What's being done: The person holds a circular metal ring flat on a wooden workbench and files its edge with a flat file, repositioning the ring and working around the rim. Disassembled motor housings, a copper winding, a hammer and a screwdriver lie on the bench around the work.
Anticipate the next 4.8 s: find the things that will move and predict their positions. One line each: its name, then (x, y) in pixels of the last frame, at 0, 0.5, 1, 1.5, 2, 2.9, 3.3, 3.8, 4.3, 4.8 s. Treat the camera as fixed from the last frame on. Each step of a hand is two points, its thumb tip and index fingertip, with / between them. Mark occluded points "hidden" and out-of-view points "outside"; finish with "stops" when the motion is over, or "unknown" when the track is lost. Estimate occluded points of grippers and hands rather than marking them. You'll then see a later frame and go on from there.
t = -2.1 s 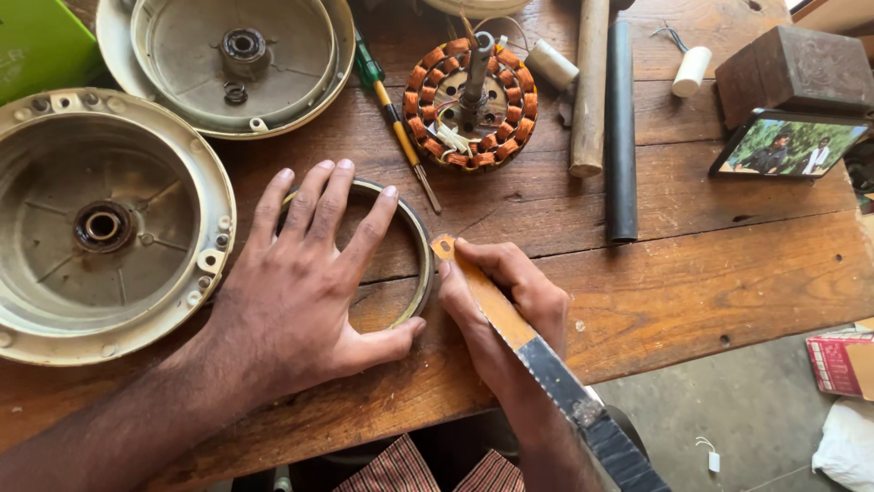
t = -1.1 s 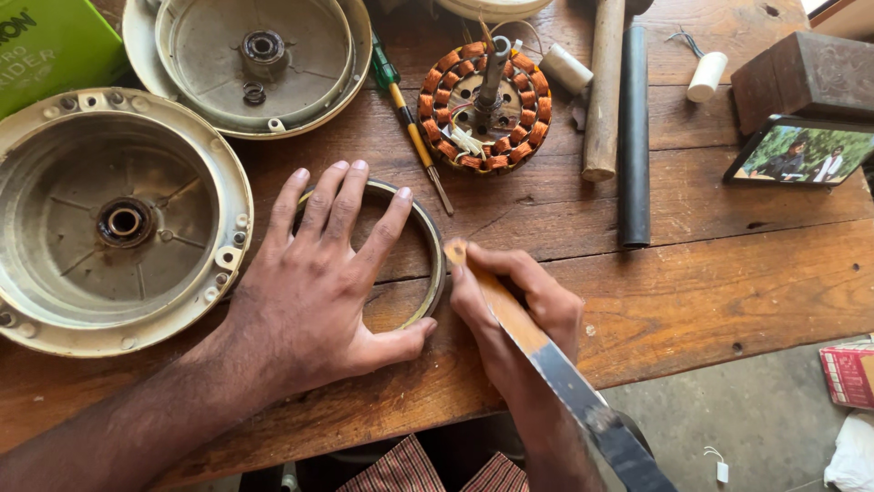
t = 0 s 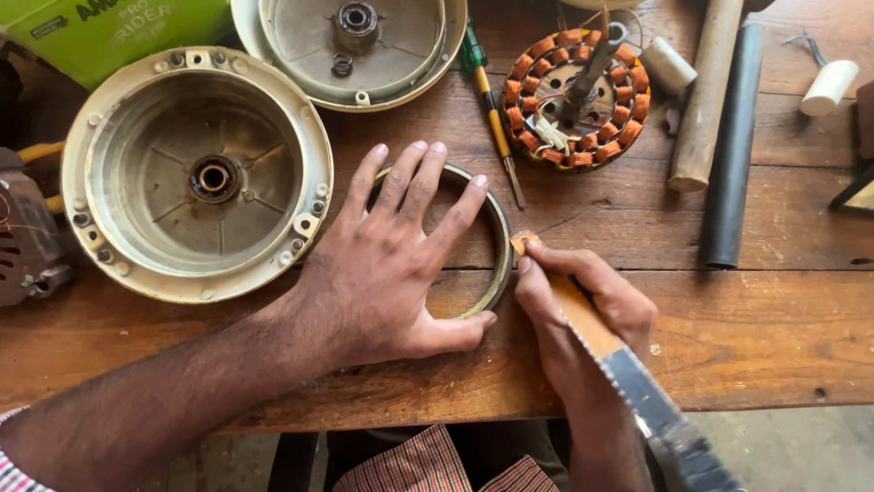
orange and black flat saw blade: (613, 355) (610, 345) (602, 343) (591, 347) (609, 353) (595, 374) stops
left hand: (485, 324)/(473, 178) (486, 322)/(472, 176) (485, 320)/(474, 170) (485, 322)/(472, 171) (486, 324)/(474, 172) (491, 326)/(479, 175) (491, 326)/(480, 173) (491, 329)/(480, 176) (481, 342)/(505, 193) (489, 335)/(492, 188)
right hand: (525, 270)/(532, 250) (526, 262)/(530, 242) (526, 259)/(531, 240) (520, 256)/(528, 237) (532, 260)/(539, 237) (537, 268)/(549, 241) stops

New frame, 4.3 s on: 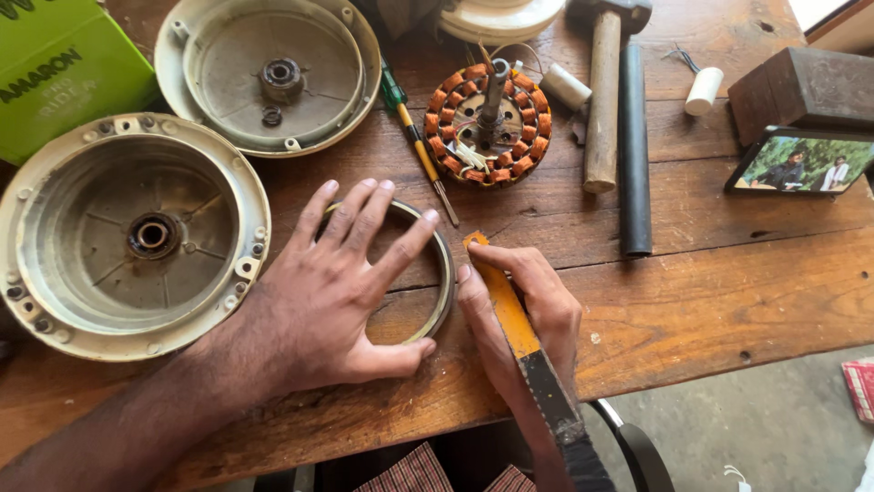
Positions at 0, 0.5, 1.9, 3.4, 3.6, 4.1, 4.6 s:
right hand: (466, 271)/(476, 244) (465, 270)/(474, 248) (472, 273)/(485, 265) (460, 275)/(478, 269) (460, 275)/(478, 269) (467, 274)/(484, 265) (470, 277)/(482, 263)

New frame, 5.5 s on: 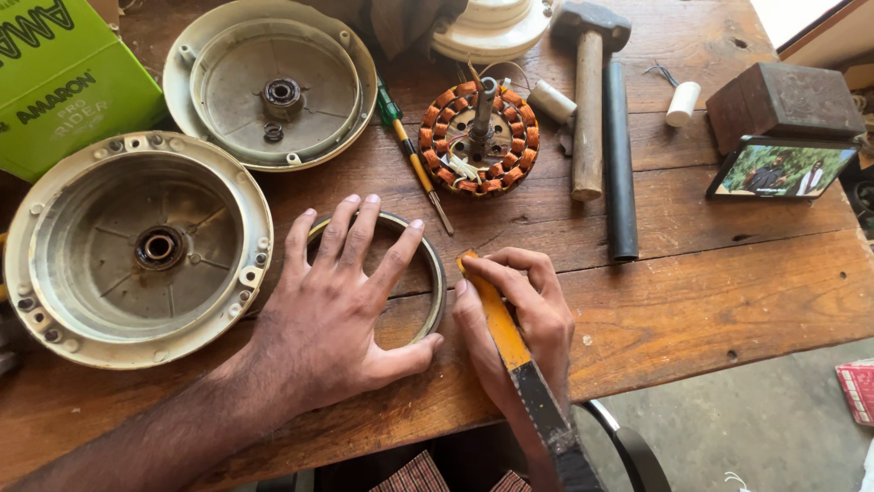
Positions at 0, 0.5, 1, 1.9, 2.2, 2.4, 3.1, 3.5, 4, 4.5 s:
orange and black flat saw blade: (522, 365) (521, 359) (507, 354) (507, 392) (497, 391) (497, 386) (494, 388) (493, 387) (486, 404) (482, 400)
right hand: (464, 285)/(472, 256) (467, 285)/(475, 265) (453, 292)/(467, 264) (453, 322)/(460, 300) (447, 325)/(455, 302) (448, 327)/(453, 301) (446, 325)/(451, 301) (445, 328)/(450, 306) stops

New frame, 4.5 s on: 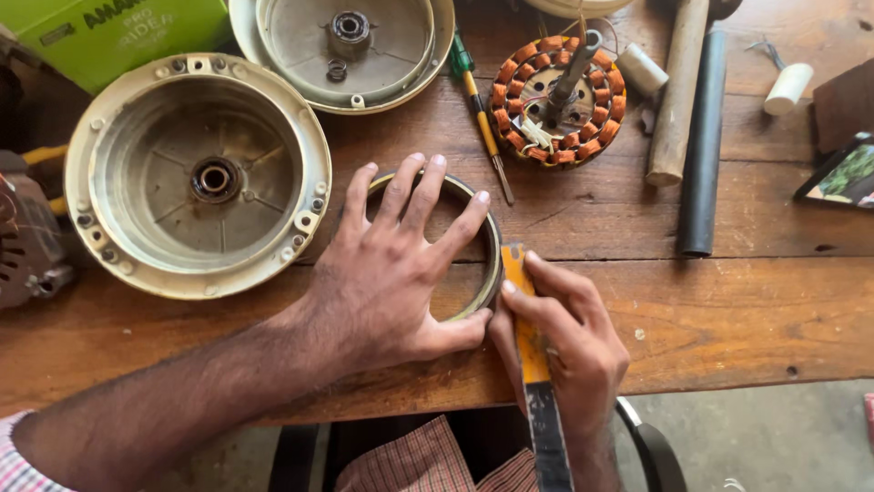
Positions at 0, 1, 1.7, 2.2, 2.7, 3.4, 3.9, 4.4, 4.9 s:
orange and black flat saw blade: (538, 383) (557, 391) (554, 389) (547, 380) (545, 380) (555, 372) (561, 377) (621, 377) (612, 313)
left hand: (486, 326)/(477, 195) (487, 321)/(476, 190) (488, 321)/(475, 190) (486, 324)/(479, 193) (485, 321)/(478, 189) (484, 322)/(479, 193) (484, 325)/(478, 197) (489, 264)/(469, 169) (491, 254)/(464, 155)
right hand: (498, 307)/(510, 286) (501, 319)/(515, 296) (500, 316)/(515, 296) (503, 309)/(518, 290) (502, 312)/(516, 289) (507, 304)/(521, 280) (508, 300)/(521, 274) (575, 282)/(583, 274) (582, 287)/(599, 279)

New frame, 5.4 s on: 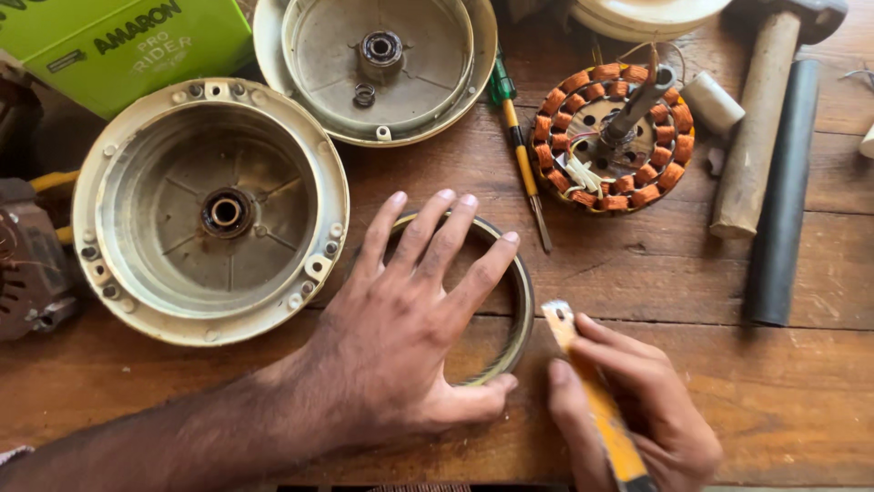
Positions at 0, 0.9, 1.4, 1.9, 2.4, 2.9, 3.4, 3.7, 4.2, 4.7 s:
thin circular metal ring: (442, 299) (439, 304) (444, 316) (447, 318) (443, 318) (444, 317) stops
orange and black flat saw blade: (634, 476) (595, 478) (594, 489) outside (600, 488) (600, 488) (598, 489) outside hidden hidden
left hand: (508, 391)/(508, 233) (510, 399)/(506, 244) (509, 418)/(510, 257) (513, 421)/(512, 264) (512, 418)/(513, 260) (509, 411)/(517, 261) (510, 410)/(518, 258) (511, 410)/(516, 259) stops
right hand: (562, 367)/(582, 339) (539, 373)/(551, 350) (538, 378)/(554, 352) (542, 378)/(557, 354) (541, 379)/(556, 355) (539, 382)/(558, 358) (533, 385)/(561, 352) (545, 385)/(566, 357) outside outside

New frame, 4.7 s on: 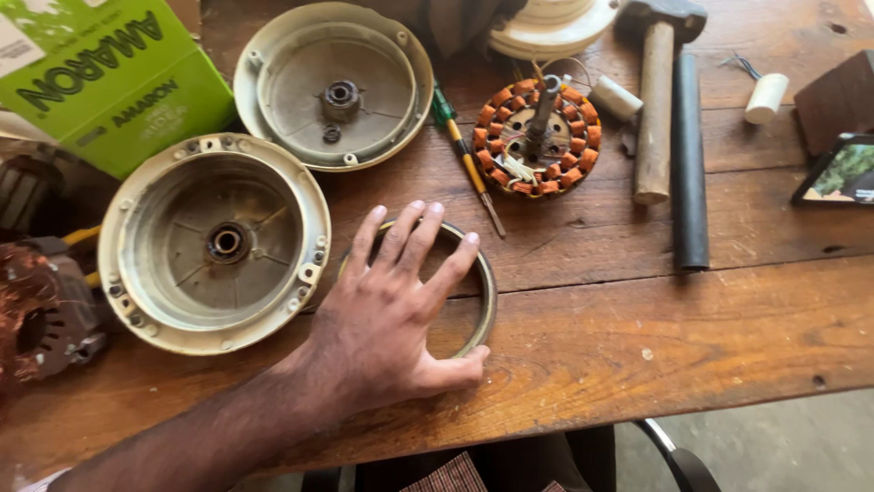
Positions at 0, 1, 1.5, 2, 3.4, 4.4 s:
right hand: outside (520, 321)/(522, 295) (514, 324)/(519, 299) (522, 327)/(525, 303) outside outside

